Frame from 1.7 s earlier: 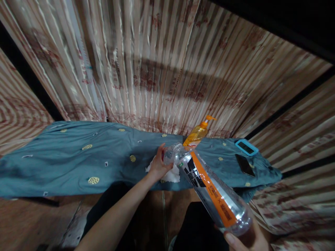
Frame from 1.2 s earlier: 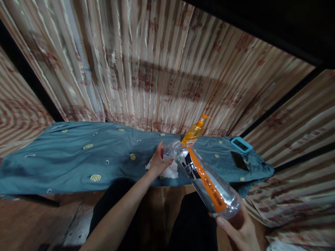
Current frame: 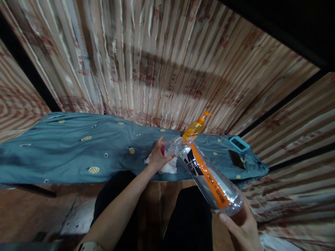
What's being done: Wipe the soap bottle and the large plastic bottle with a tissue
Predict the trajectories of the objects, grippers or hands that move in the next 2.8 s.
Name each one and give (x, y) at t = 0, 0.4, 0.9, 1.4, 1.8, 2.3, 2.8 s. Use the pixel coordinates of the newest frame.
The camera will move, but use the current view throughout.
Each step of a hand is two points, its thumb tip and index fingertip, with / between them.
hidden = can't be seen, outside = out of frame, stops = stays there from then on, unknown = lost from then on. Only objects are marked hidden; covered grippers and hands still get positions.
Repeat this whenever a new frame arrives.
right hand: (218, 206)/(228, 187) (218, 205)/(228, 185) (219, 204)/(229, 186) (219, 205)/(229, 187) (220, 204)/(230, 186) (218, 203)/(229, 185) (214, 206)/(230, 180)

